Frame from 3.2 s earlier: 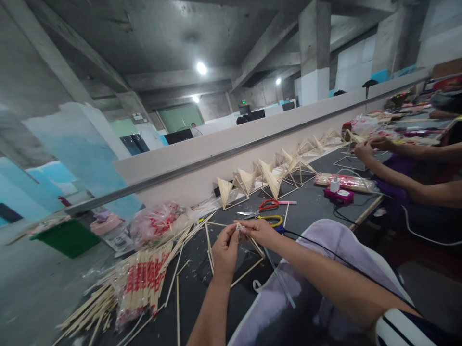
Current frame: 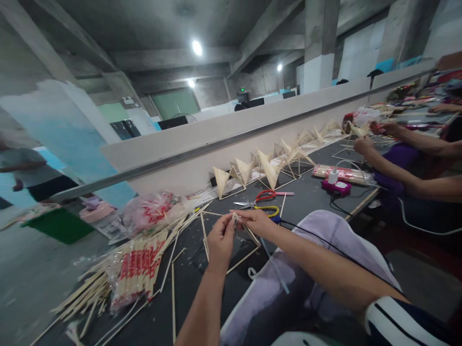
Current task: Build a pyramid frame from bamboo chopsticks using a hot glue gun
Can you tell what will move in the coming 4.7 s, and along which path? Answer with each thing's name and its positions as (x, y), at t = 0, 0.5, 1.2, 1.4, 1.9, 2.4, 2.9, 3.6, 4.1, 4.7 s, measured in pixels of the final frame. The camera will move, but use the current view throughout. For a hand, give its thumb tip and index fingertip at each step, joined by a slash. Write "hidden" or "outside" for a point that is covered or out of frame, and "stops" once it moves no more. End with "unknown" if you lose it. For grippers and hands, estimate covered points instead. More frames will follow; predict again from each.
bamboo chopstick pyramid frame: (232, 240) (232, 247) (233, 241) (232, 239) (232, 239) (233, 239) (233, 240) (231, 241) (230, 241) (224, 247)
left hand: (233, 223)/(232, 216) (234, 226)/(237, 220) (234, 223)/(234, 216) (233, 223)/(233, 216) (233, 223)/(232, 216) (233, 223)/(232, 215) (233, 223)/(232, 216) (230, 224)/(232, 217) (223, 223)/(221, 215) (189, 224)/(201, 221)

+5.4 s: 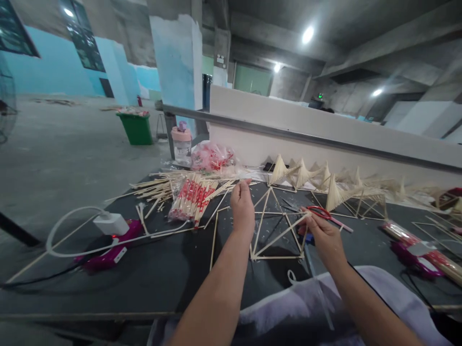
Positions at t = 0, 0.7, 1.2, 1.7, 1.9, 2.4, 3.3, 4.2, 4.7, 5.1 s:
bamboo chopstick pyramid frame: (274, 229) (276, 228) (275, 232) (279, 233) (288, 235) (296, 230) stops
left hand: (245, 184)/(251, 181) (257, 193)/(261, 185) (259, 207)/(261, 208) (252, 203)/(257, 196) (275, 186)/(275, 175) (309, 223)/(308, 211) (307, 221)/(302, 203) (307, 222)/(312, 208) stops
right hand: (307, 220)/(301, 216) (308, 219)/(300, 216) (309, 217)/(299, 209) (310, 215)/(299, 218) (313, 213)/(301, 218) (315, 213)/(300, 206) (315, 214)/(302, 206) (312, 216)/(303, 203) (310, 216)/(303, 203) (314, 217)/(307, 204)

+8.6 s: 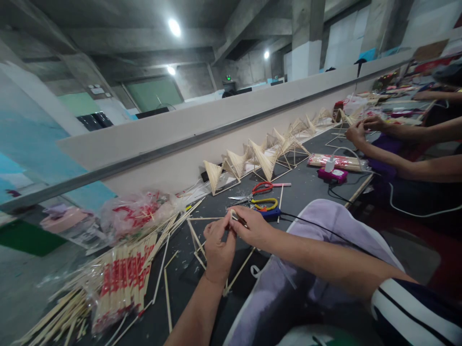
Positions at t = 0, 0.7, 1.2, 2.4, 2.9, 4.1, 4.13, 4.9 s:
right hand: (233, 222)/(226, 218) (233, 222)/(227, 219) (233, 223)/(226, 216) (233, 222)/(227, 220) (233, 223)/(226, 211) (236, 216)/(226, 209) stops

